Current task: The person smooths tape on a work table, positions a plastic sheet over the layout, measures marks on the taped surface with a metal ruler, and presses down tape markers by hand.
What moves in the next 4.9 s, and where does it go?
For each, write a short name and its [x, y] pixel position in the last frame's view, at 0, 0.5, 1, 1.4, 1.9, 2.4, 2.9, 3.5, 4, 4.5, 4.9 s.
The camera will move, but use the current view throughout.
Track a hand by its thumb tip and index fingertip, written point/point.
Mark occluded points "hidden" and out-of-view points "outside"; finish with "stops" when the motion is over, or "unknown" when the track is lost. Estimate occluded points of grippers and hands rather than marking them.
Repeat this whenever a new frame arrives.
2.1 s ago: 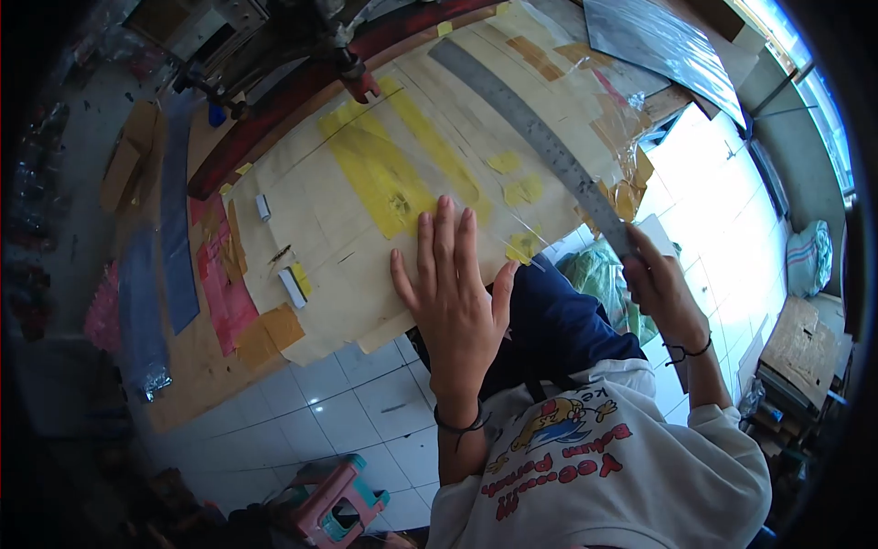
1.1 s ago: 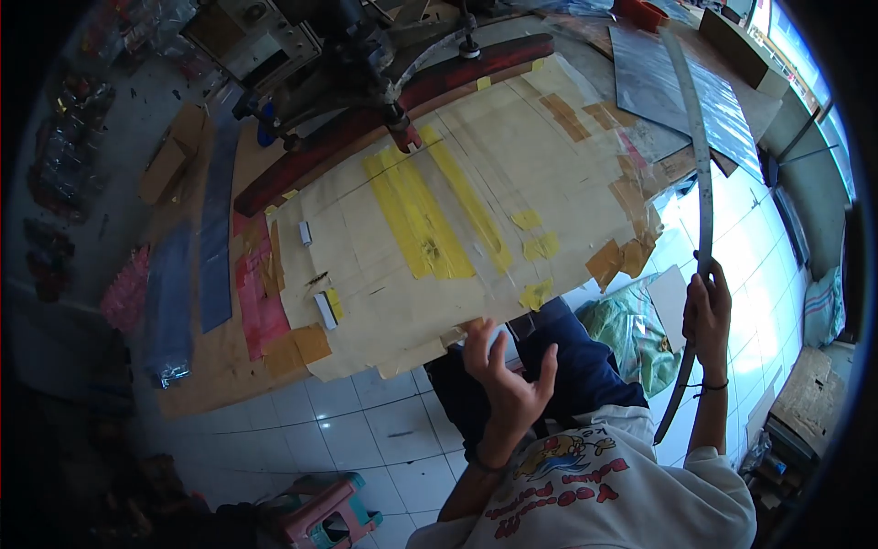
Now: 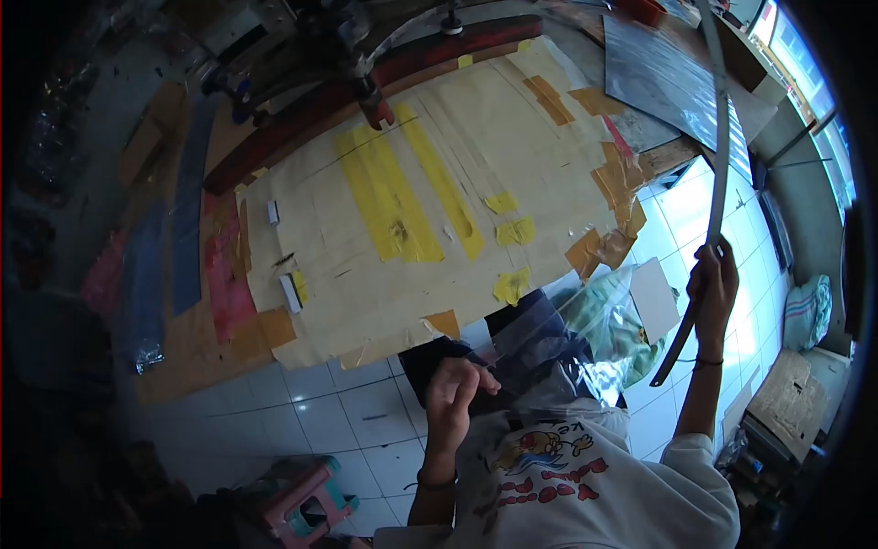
long metal ruler: [722, 172] [736, 137] [722, 149] [716, 127] [721, 120] [719, 124] [717, 126] [728, 138] [730, 138] [737, 151] [755, 150]
clear plastic sheet: [556, 360] [492, 371] [448, 410] [185, 425] [133, 281] [136, 294] [134, 297] [134, 293] hidden hidden hidden
left hand: [471, 373]/[473, 372] [422, 370]/[419, 373] [389, 438]/[399, 416] [92, 414]/[98, 381] [122, 326]/[120, 329] [135, 306]/[123, 317] [135, 314]/[121, 323] [157, 293]/[143, 303] [151, 296]/[142, 295] [178, 302]/[173, 297] [182, 302]/[176, 293]
right hand: [711, 245]/[705, 234] [730, 119]/[729, 110] [726, 127]/[732, 113] [712, 133]/[720, 124] [703, 136]/[718, 135] [702, 132]/[712, 129] [705, 139]/[715, 132] [710, 149]/[718, 142] [727, 199]/[744, 178] [714, 214]/[719, 212] [753, 217]/[760, 215]

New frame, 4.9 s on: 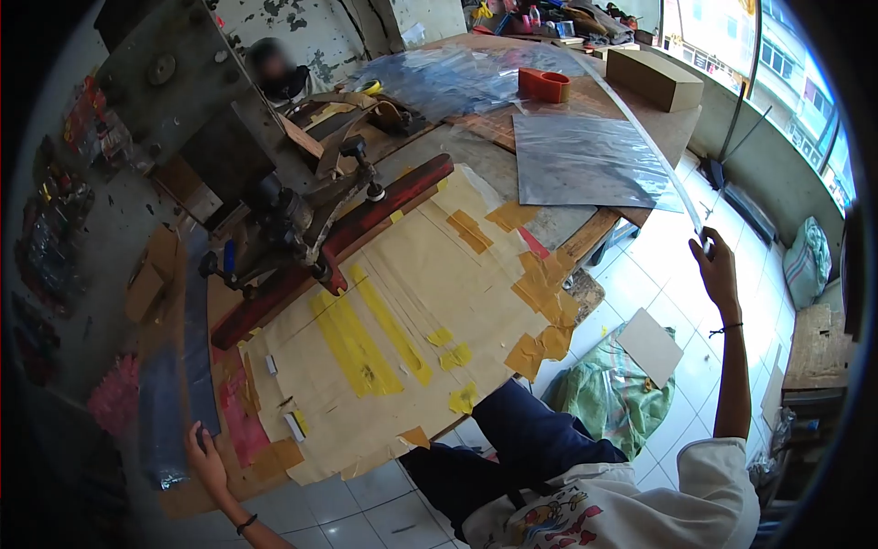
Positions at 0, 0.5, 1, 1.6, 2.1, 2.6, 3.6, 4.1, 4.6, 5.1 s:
long metal ruler: [675, 178] [651, 204] [648, 184] [661, 164] [665, 156] [664, 150] [595, 101] [586, 97] [577, 93] hidden
left hand: [203, 432]/[197, 424] [203, 433]/[197, 426] [203, 434]/[197, 427] [203, 435]/[198, 427] [204, 435]/[198, 427] [203, 435]/[198, 427] [198, 434]/[197, 429] [190, 404]/[189, 410] [185, 402]/[182, 412] [186, 393]/[184, 402]
right hand: [693, 242]/[700, 235] [689, 269]/[691, 268] [681, 227]/[685, 229] [687, 205]/[692, 212] [698, 203]/[705, 209] [702, 209]/[711, 217] [604, 112]/[608, 111] [585, 107]/[584, 103] [562, 117]/[567, 113] [576, 91]/[576, 78]

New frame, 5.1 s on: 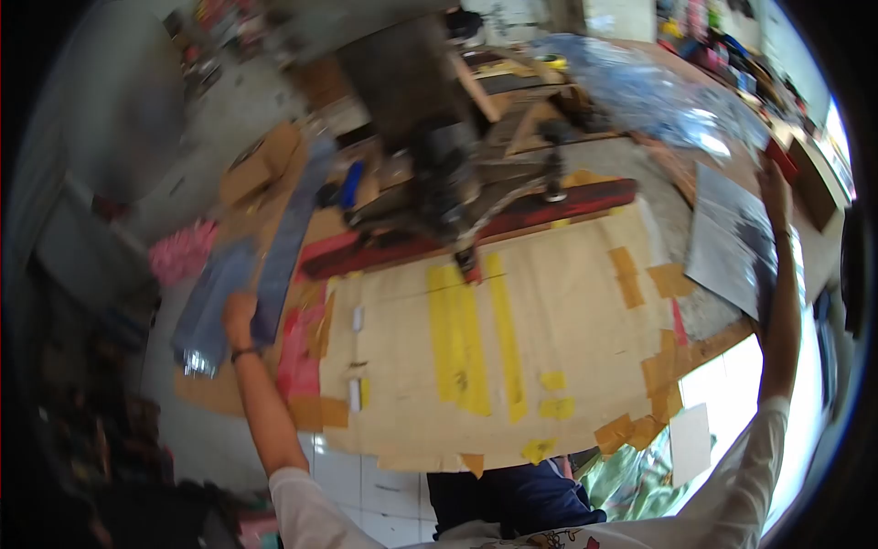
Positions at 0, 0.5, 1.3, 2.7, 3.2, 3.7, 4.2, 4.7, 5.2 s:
clear plastic sheet: hidden [315, 153] [315, 153] [315, 153] [315, 153] [314, 162] [295, 162] [113, 231] [136, 427]
left hand: [252, 294]/[246, 300] [285, 277]/[263, 267] [258, 279]/[255, 283] [169, 291]/[179, 292] [314, 198]/[312, 176] [321, 201]/[323, 183] [295, 174]/[270, 156] [51, 254]/[34, 283] unknown
right hand: [760, 169]/[763, 154] [740, 182]/[741, 177] [747, 189]/[748, 194] [738, 190]/[738, 177] [742, 184]/[743, 178] [744, 200]/[742, 195] [742, 185]/[741, 184] [736, 179]/[739, 167] [739, 206]/[735, 171]

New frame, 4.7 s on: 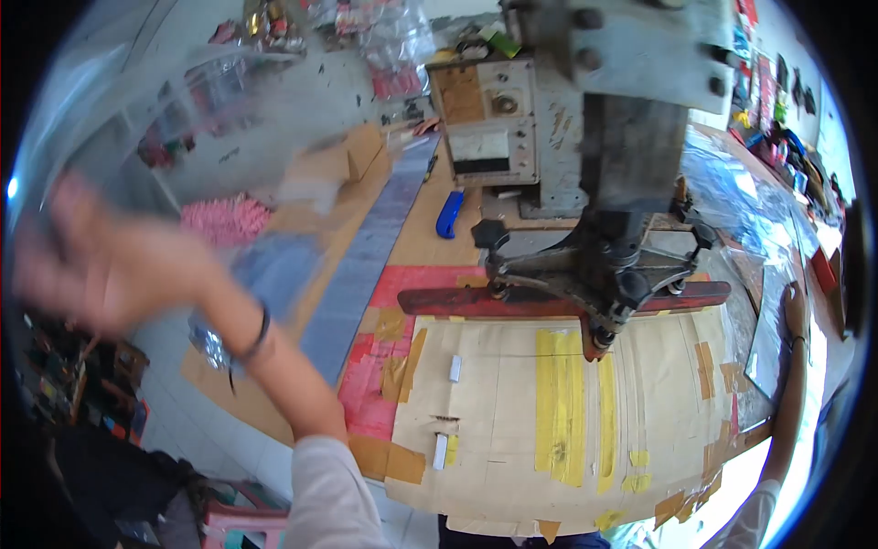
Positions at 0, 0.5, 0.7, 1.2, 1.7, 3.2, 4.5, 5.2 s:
clear plastic sheet: [178, 178] [163, 466] outside [603, 545] [555, 503] [547, 474] [519, 411] [495, 417]
right hand: [788, 287]/[792, 275] [793, 316]/[797, 285] [730, 442]/[761, 397] [628, 499]/[638, 486] [598, 455]/[590, 443] [547, 468]/[570, 407] [532, 411]/[529, 364] [511, 411]/[507, 361]

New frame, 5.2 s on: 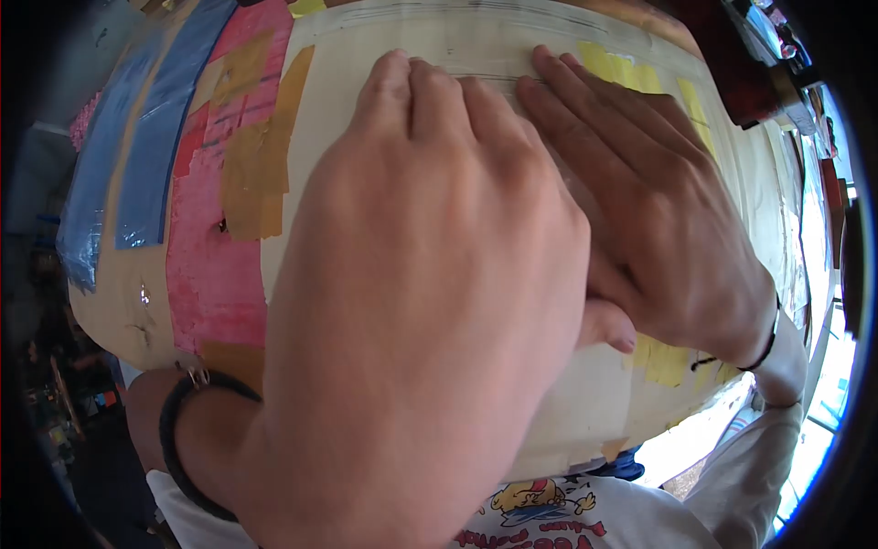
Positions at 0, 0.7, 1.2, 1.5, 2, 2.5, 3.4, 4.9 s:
clear plastic sheet: [535, 247] [544, 219] [544, 224] [546, 222] [515, 231] [519, 260] [528, 244] [525, 247]
left hand: [560, 338]/[531, 162] [507, 289]/[493, 110] [480, 283]/[484, 100] [471, 281]/[491, 93] [408, 252]/[434, 27] [408, 222]/[426, 34] [406, 223]/[442, 42] [407, 236]/[438, 53]
right hand: [560, 223]/[543, 92] [549, 187]/[537, 69] [534, 188]/[522, 59] [532, 188]/[526, 59] [534, 248]/[510, 129] [514, 343]/[486, 192] [506, 336]/[491, 218] [512, 317]/[494, 196]

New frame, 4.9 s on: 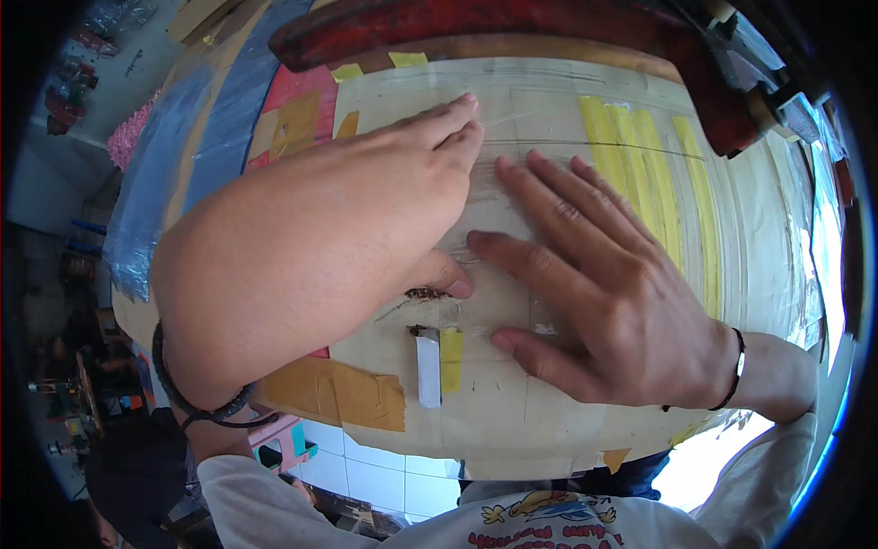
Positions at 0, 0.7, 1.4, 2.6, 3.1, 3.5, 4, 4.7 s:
left hand: [435, 273]/[456, 125] [440, 268]/[455, 107] [433, 264]/[470, 130] [427, 246]/[369, 243] [413, 322]/[356, 284] [415, 322]/[358, 290] stops

